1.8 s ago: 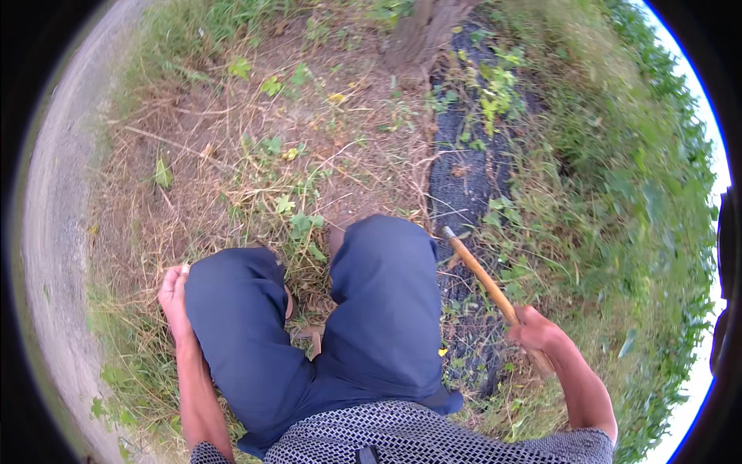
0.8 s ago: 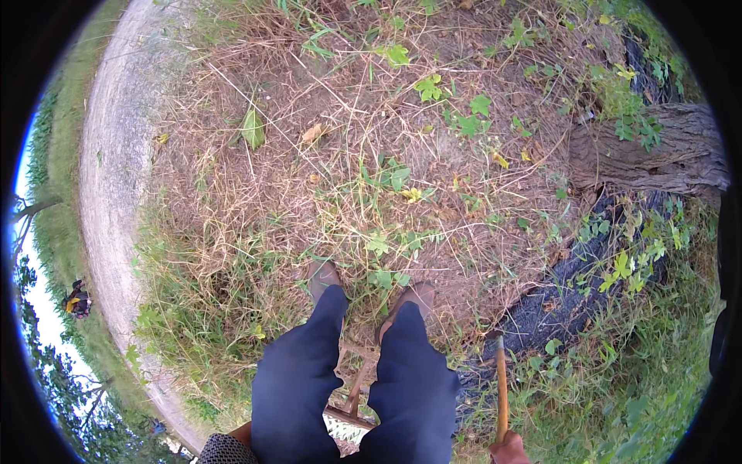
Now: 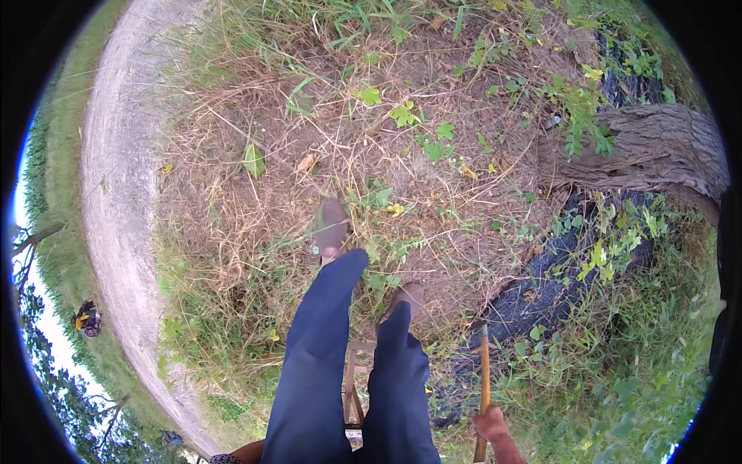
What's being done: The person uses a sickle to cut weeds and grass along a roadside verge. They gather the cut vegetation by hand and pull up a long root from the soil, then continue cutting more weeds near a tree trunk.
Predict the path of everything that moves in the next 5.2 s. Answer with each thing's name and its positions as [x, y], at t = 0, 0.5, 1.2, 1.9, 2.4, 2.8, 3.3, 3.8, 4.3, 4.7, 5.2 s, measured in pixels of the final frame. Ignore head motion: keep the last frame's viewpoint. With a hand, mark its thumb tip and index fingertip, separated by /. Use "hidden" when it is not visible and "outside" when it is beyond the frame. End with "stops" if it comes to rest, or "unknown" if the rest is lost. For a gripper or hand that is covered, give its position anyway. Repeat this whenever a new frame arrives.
wooden-handled sickle: [485, 377] [486, 371] [536, 274] [476, 115] [430, 96] [439, 76] [450, 112] [459, 109] [447, 127] [423, 151] [412, 101]
small wooden folding stool: [355, 394] [265, 303] [338, 348] [344, 285] [344, 282] [357, 262] hidden hidden hidden hidden hidden
left hand: [335, 313]/[333, 312] [314, 284]/[314, 286] [294, 257]/[294, 260] [281, 246]/[282, 250] [264, 250]/[264, 255] [282, 228]/[282, 232] [281, 214]/[280, 216] [250, 261]/[248, 262] [197, 104]/[194, 106] [260, 139]/[249, 130] [271, 126]/[262, 116]
right hand: [474, 416]/[481, 416] [480, 411]/[487, 413] [540, 370]/[556, 354] [472, 180]/[476, 180] [400, 135]/[409, 141] [445, 106]/[450, 115] [434, 126]/[441, 134] [438, 108]/[444, 116] [426, 141]/[431, 142] [403, 170]/[408, 176] [380, 127]/[383, 126]

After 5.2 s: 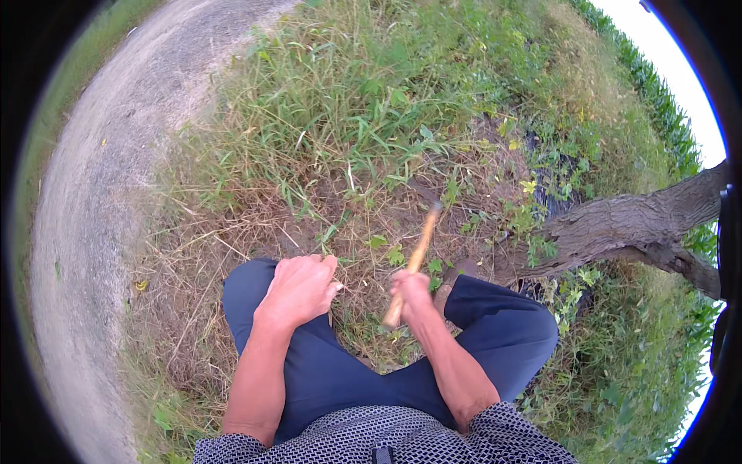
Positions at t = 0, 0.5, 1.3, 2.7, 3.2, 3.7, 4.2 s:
wooden-handled sickle: [420, 252] [425, 239] [352, 253] [345, 238] [355, 241] [364, 227] [395, 229]
bundle of cut grass and weeds: hidden hidden hidden [289, 162] [279, 177] [284, 194] [283, 181]
left hand: [336, 286]/[324, 275] [335, 293]/[323, 281] [329, 287]/[318, 278] [305, 212]/[305, 182] [287, 208]/[289, 203] [315, 233]/[302, 205] [294, 208]/[294, 207]
right hand: [395, 275]/[398, 274] [397, 261]/[402, 260] [345, 295]/[346, 293] [349, 290]/[348, 286] [359, 290]/[358, 286] [376, 278]/[378, 273] [423, 281]/[428, 269]

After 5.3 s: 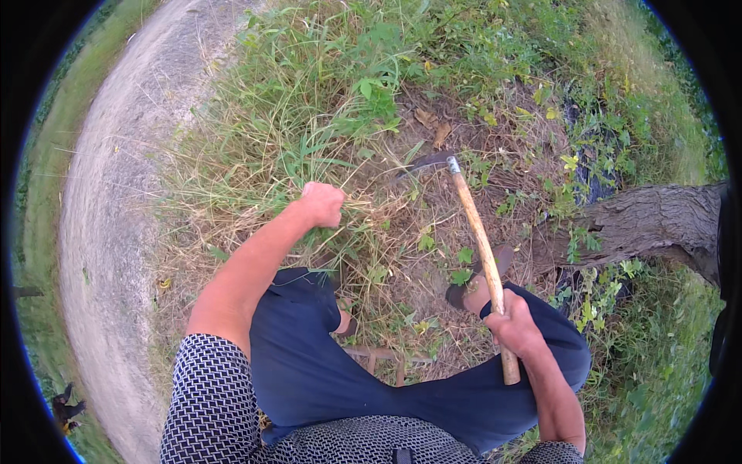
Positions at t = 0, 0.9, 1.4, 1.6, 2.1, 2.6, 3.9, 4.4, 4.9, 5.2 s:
wooden-handled sickle: [482, 244] [483, 250] [447, 254] [483, 290] [472, 254] [415, 237] [335, 250] [334, 246] [313, 248] [309, 245]
bundle of cut grass and weeds: [313, 195] [347, 233] [335, 231] [320, 228] [267, 182] [242, 243] [242, 245] [238, 243] [238, 222] [232, 220]
left hand: [338, 216]/[331, 206] [378, 250]/[368, 222] [357, 250]/[357, 239] [340, 241]/[342, 231] [273, 190]/[281, 180] [252, 258]/[256, 255] [260, 258]/[261, 256] [259, 257]/[261, 253] [269, 231]/[275, 210] [248, 222]/[249, 198]
right hand: [490, 319]/[488, 304] [485, 326]/[487, 317] [464, 308]/[471, 297] [517, 364]/[531, 349] [464, 323]/[473, 319] [409, 290]/[414, 287] [343, 300]/[348, 290] [345, 290]/[348, 285] [341, 291]/[345, 280] [336, 293]/[340, 286]

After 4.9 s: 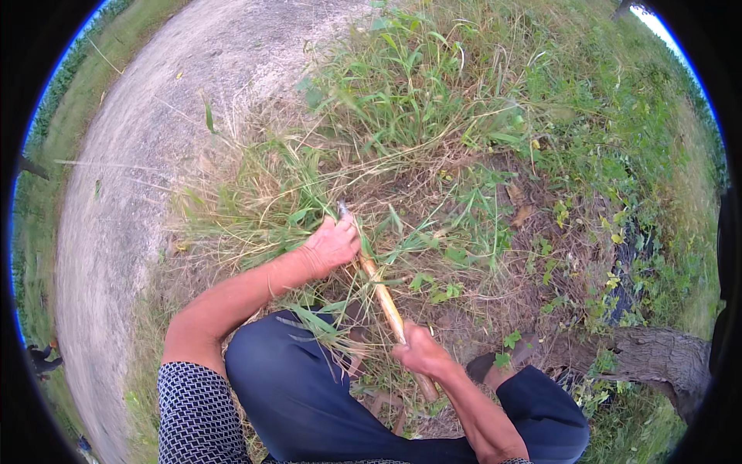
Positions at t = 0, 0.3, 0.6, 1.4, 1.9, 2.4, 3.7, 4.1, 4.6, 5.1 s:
wooden-handled sickle: [381, 292] [380, 291] [395, 329] [421, 261] [398, 257] [356, 271] [394, 290] [374, 291] [492, 348] [394, 282]
bundle of cut grass and weeds: [304, 230] [294, 221] [288, 225] [263, 261] [261, 275] [257, 278] [256, 279] [253, 300] [259, 306] [262, 342]
left hand: [336, 254]/[350, 234] [312, 231]/[321, 205] [313, 243]/[315, 237] [288, 279]/[286, 278] [288, 288]/[284, 287] [286, 291]/[287, 287] [300, 276]/[299, 272] [298, 287]/[298, 283] [301, 295]/[297, 289] [306, 317]/[302, 313]
right hand: [398, 348]/[402, 336] [395, 350]/[398, 341] [401, 381]/[406, 373] [407, 322]/[410, 313] [386, 319]/[392, 312] [368, 327]/[371, 322] [414, 357]/[414, 351] [402, 349]/[403, 343] [503, 410]/[514, 403] [428, 370]/[435, 363]

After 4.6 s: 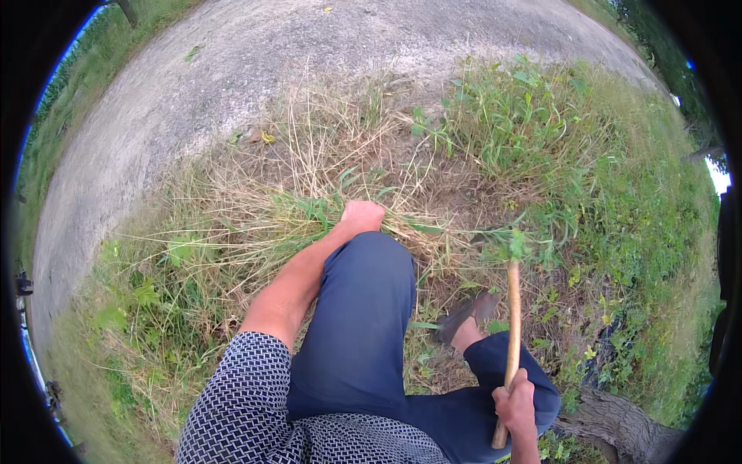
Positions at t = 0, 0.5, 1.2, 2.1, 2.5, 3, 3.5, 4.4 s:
wooden-handled sickle: [514, 331] [479, 243] [492, 278] [445, 216] [379, 240] [365, 219] [421, 171] [367, 242]
bundle of cut grass and weeds: [330, 220] [307, 255] [216, 246] [278, 220] [295, 207] [287, 217] [294, 221] [280, 200]
left hand: [375, 230]/[372, 225] [368, 250]/[365, 246] [257, 235]/[255, 229] [291, 228]/[292, 224] [311, 217]/[313, 214] [306, 226]/[307, 226] [316, 227]/[317, 223] [306, 211]/[317, 177]
right hand: [503, 389]/[513, 384] [466, 325]/[471, 324] [477, 318]/[479, 320] [430, 255]/[436, 255] [389, 291]/[390, 284] [369, 259]/[372, 254] [398, 189]/[402, 190] [393, 282]/[393, 275]

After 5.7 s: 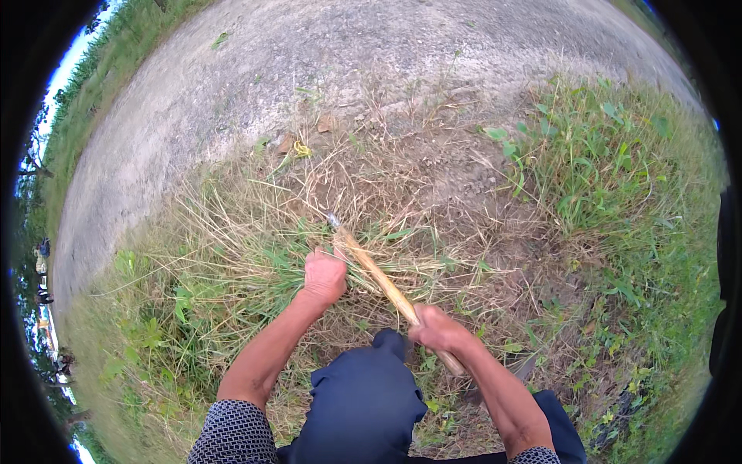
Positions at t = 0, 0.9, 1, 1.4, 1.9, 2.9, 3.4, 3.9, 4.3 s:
wooden-handled sickle: [383, 282] [425, 343] [449, 331] [505, 374] [537, 393] [538, 407] [502, 412] [537, 383] [508, 408]
bundle of cut grass and weeds: [304, 269] [301, 248] [296, 264] [313, 239] [345, 201] [404, 323] [408, 307] [401, 310] [391, 313]
left hand: [336, 275]/[336, 254] [323, 265]/[325, 256] [315, 281]/[317, 272] [318, 253]/[326, 237] [337, 207]/[360, 167] [425, 360]/[428, 350] [439, 330]/[443, 324] [429, 334]/[432, 327] [423, 334]/[426, 326]
right hand: [410, 333]/[412, 325] [427, 400]/[428, 391] [442, 396]/[444, 388] [471, 409]/[475, 410] [499, 408]/[502, 410] [503, 425]/[504, 425] [468, 456]/[476, 451] [502, 424]/[507, 419] outside/[491, 460]

